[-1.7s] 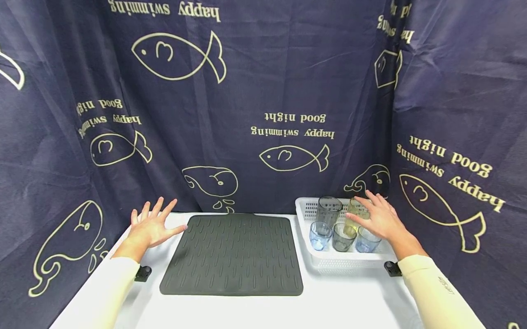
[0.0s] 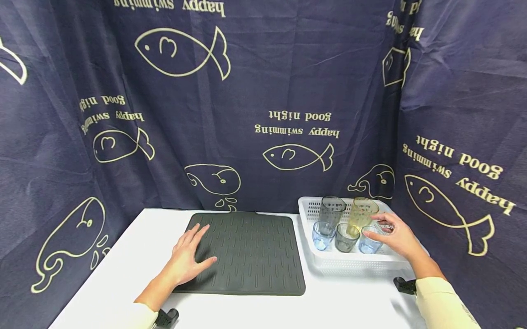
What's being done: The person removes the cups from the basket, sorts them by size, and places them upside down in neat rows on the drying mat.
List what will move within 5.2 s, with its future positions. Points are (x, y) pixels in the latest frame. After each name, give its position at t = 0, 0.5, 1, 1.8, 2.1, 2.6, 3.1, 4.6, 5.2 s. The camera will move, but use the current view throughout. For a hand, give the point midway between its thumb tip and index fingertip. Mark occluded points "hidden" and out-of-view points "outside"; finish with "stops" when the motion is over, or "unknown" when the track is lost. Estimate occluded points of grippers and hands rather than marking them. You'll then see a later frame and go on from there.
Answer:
small blue transparent cup: (371, 239) (371, 239) (371, 239) (371, 239) (369, 239) (370, 239) (371, 234) (332, 233) (316, 239)
left hand: (212, 243) (225, 253) (235, 260) (240, 262) (243, 261) (251, 259) (258, 260) (276, 259) (281, 255)
right hand: (370, 227) (373, 231) (375, 234) (376, 237) (376, 238) (376, 239) (374, 235) (336, 235) (318, 242)

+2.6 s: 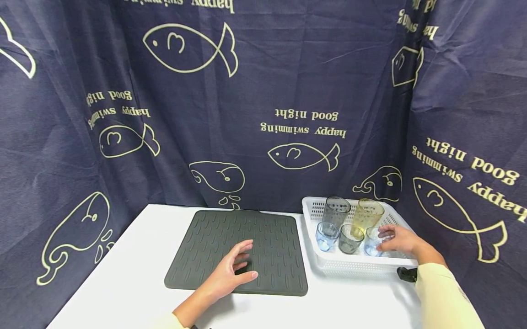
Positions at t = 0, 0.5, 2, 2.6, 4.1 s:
small blue transparent cup: (375, 241) (377, 236) (337, 235) (321, 240) (294, 250)
left hand: (255, 258) (261, 260) (279, 259) (285, 256) (290, 250)
right hand: (381, 242) (379, 237) (340, 236) (322, 244) (291, 255)

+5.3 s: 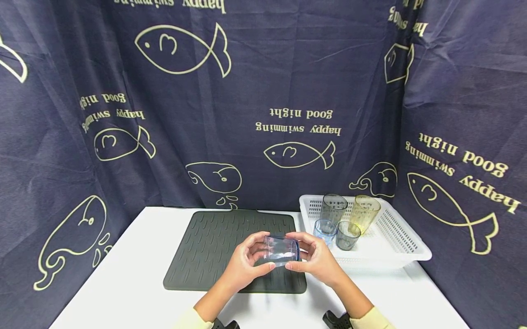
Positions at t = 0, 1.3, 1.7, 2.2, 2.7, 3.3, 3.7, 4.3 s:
small blue transparent cup: (282, 250) (261, 254) (252, 254) (246, 249) (240, 247) (235, 246) (228, 244) (222, 239)
left hand: (273, 251) (232, 253) (209, 255) (188, 260) (182, 267) stops
right hand: (287, 252) (264, 254) (256, 254) (251, 250) (245, 248) (240, 247) (231, 244) (222, 238)

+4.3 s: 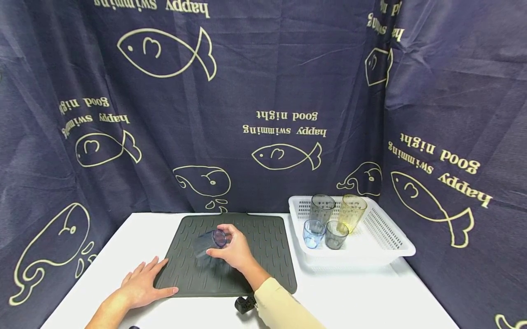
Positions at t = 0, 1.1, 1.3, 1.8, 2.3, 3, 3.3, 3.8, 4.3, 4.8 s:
small blue transparent cup: (211, 243) (200, 232) stops
right hand: (211, 241) (203, 229) (202, 229) (200, 229) (198, 228) (200, 229) (203, 230) (215, 235) (233, 246) (255, 256)

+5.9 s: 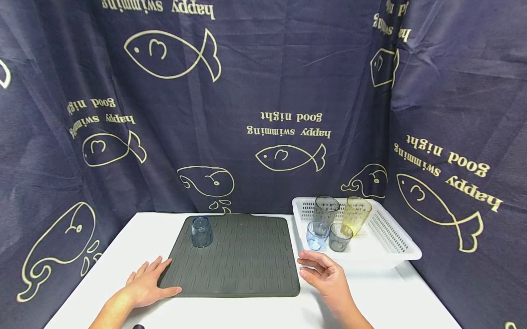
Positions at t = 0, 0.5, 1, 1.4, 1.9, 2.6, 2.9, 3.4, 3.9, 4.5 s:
left hand: (174, 276) (173, 275) (173, 276) (173, 276) (174, 275) (173, 275) (173, 275) (179, 273) (196, 267) (218, 267)
right hand: (303, 266) (320, 257) (337, 245) (345, 238) (347, 233) (346, 229) (346, 230) (346, 232) stops

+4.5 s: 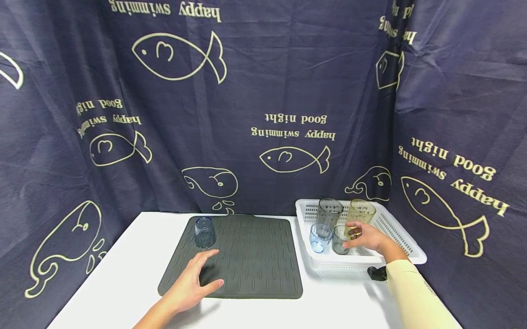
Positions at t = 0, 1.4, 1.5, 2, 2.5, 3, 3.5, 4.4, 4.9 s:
small gray transparent cup: (343, 239) (345, 236) (345, 235) (344, 234) (339, 235) (327, 238) (312, 245) (287, 254) (282, 255)
left hand: (221, 268) (243, 264) (244, 263) (246, 259) (250, 257) (254, 259) (261, 257) (269, 254) (273, 255)
right hand: (347, 238) (348, 235) (349, 234) (346, 232) (340, 233) (329, 236) (315, 244) (291, 256) (285, 258)

